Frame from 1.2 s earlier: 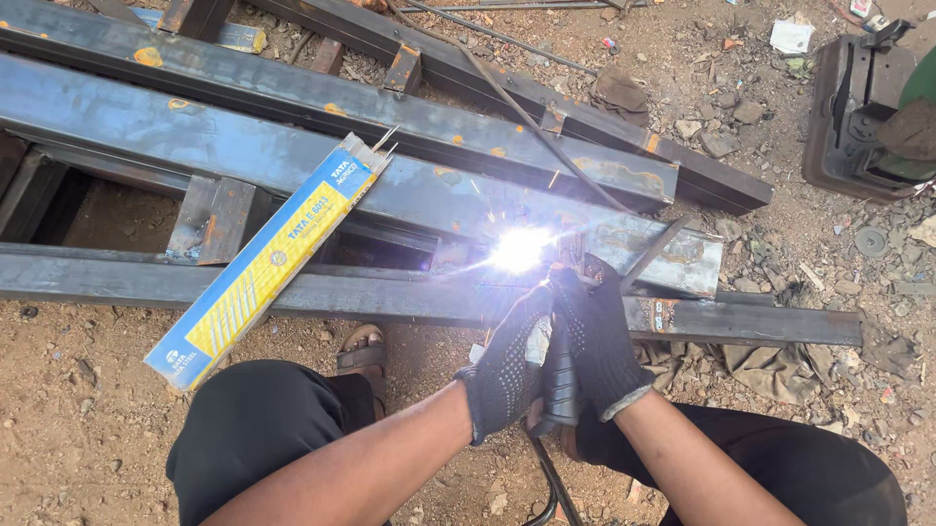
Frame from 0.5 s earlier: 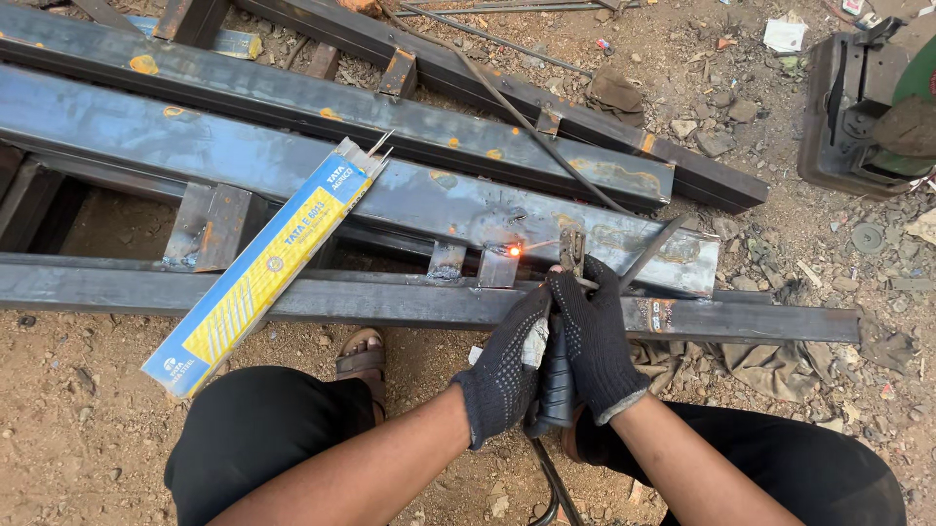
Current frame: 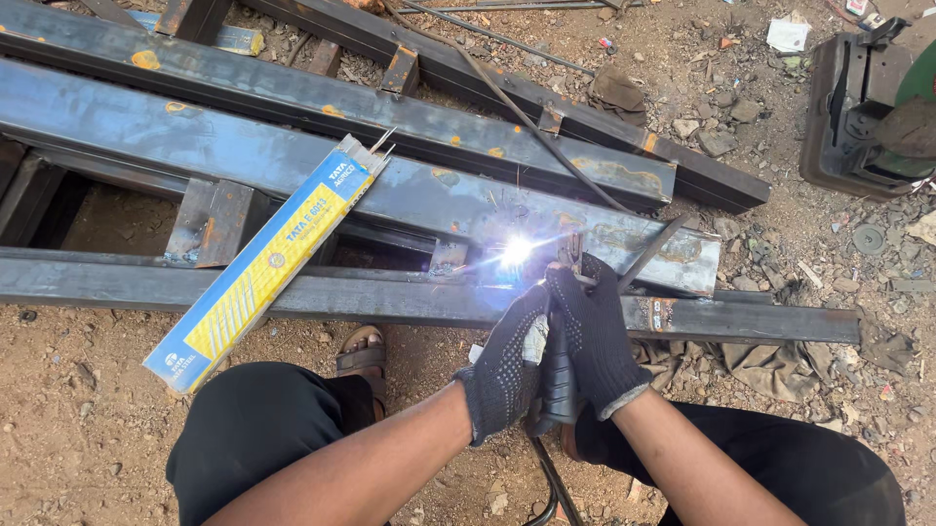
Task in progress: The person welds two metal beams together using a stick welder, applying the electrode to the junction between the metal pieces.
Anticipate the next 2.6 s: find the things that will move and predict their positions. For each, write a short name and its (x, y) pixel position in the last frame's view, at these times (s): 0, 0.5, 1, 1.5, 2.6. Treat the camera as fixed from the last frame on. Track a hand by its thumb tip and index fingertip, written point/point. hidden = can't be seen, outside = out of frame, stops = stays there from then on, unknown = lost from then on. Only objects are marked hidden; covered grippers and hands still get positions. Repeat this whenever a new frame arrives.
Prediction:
right hand: (561, 275)/(575, 264) (557, 273)/(559, 267) (553, 275)/(552, 267) (563, 271)/(568, 264) (560, 272)/(568, 261)

